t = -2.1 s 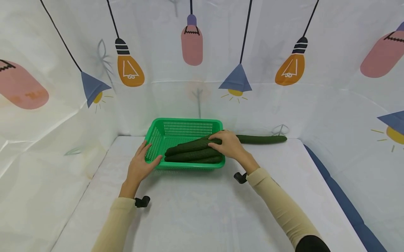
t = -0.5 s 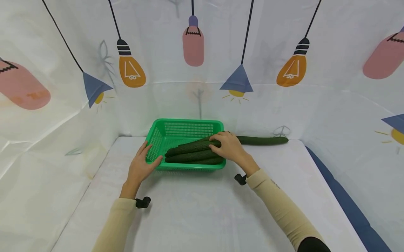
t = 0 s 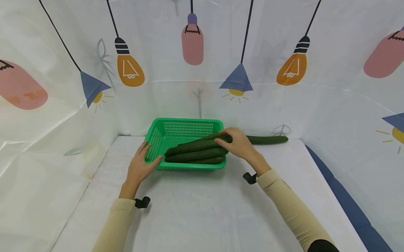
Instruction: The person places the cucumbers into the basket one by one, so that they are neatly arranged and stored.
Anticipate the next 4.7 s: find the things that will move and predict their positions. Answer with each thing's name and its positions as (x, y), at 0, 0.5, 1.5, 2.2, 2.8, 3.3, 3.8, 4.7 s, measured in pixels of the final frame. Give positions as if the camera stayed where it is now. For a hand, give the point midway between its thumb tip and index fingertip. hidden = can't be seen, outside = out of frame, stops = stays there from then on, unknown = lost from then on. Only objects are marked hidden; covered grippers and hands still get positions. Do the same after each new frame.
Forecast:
long green cucumber: (258, 140) (258, 140) (256, 140) (258, 142) (255, 145) (255, 149) (256, 150) (257, 151)
right hand: (219, 137) (255, 125) (269, 132) (265, 141) (266, 145) (274, 156) (278, 159) (277, 161)

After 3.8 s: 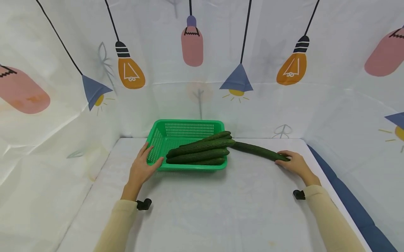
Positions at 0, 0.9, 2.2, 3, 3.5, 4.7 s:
long green cucumber: (257, 150) (258, 151) (258, 150) (259, 137) (250, 130) (217, 130)
right hand: (279, 159) (279, 161) (278, 158) (280, 147) (272, 141) (237, 131)

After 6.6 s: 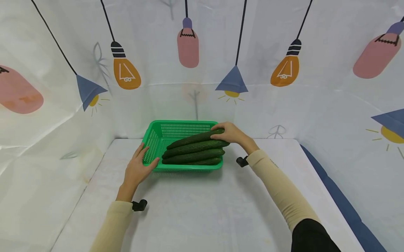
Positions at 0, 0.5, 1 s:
right hand: (211, 134) (212, 134) (221, 133)

